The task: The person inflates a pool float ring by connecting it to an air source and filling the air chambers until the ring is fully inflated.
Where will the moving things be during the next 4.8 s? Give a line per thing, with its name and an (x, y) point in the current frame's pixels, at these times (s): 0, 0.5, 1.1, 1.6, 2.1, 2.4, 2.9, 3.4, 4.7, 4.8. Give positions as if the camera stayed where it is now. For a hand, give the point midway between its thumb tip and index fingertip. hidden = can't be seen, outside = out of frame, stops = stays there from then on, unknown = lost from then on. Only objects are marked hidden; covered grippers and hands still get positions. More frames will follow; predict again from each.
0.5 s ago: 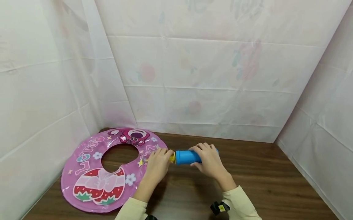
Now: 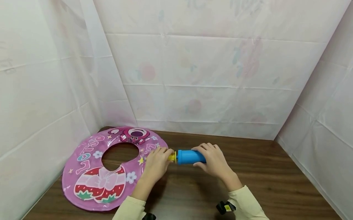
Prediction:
blue and yellow hand pump: (185, 157) (198, 156) (211, 154) (204, 156) (186, 156) (184, 157) (197, 152) (211, 152) (184, 156) (182, 155)
right hand: (188, 158) (204, 157) (220, 155) (210, 157) (190, 157) (187, 157) (204, 153) (220, 153) (187, 157) (184, 157)

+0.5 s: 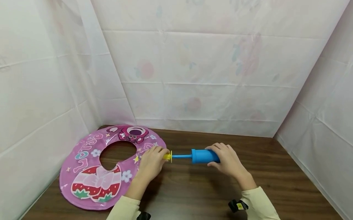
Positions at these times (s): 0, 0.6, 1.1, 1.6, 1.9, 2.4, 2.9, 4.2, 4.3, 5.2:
blue and yellow hand pump: (196, 156) (209, 155) (202, 157) (183, 157) (182, 157) (195, 153) (209, 153) (182, 157) (180, 156) (200, 154)
right hand: (202, 157) (218, 156) (208, 158) (187, 157) (185, 157) (202, 154) (218, 154) (184, 158) (182, 157) (208, 155)

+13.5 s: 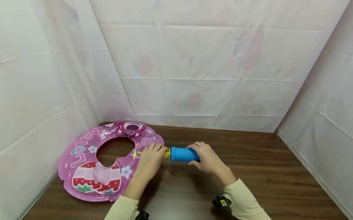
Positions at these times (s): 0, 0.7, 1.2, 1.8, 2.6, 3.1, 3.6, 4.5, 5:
blue and yellow hand pump: (179, 155) (198, 154) (207, 149) (190, 149) (179, 151) (188, 151) (206, 149) (189, 151) (179, 151)
right hand: (183, 157) (206, 155) (216, 150) (197, 149) (183, 151) (196, 151) (214, 150) (196, 152) (184, 152)

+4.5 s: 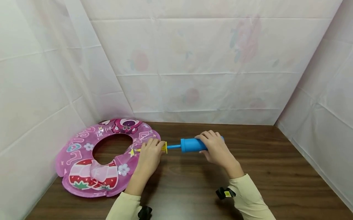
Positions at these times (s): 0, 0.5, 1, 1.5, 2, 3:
blue and yellow hand pump: (185, 145) (175, 146) (186, 145) (203, 143) (196, 143) (176, 146)
right hand: (193, 146) (180, 146) (194, 145) (212, 143) (204, 142) (181, 147)

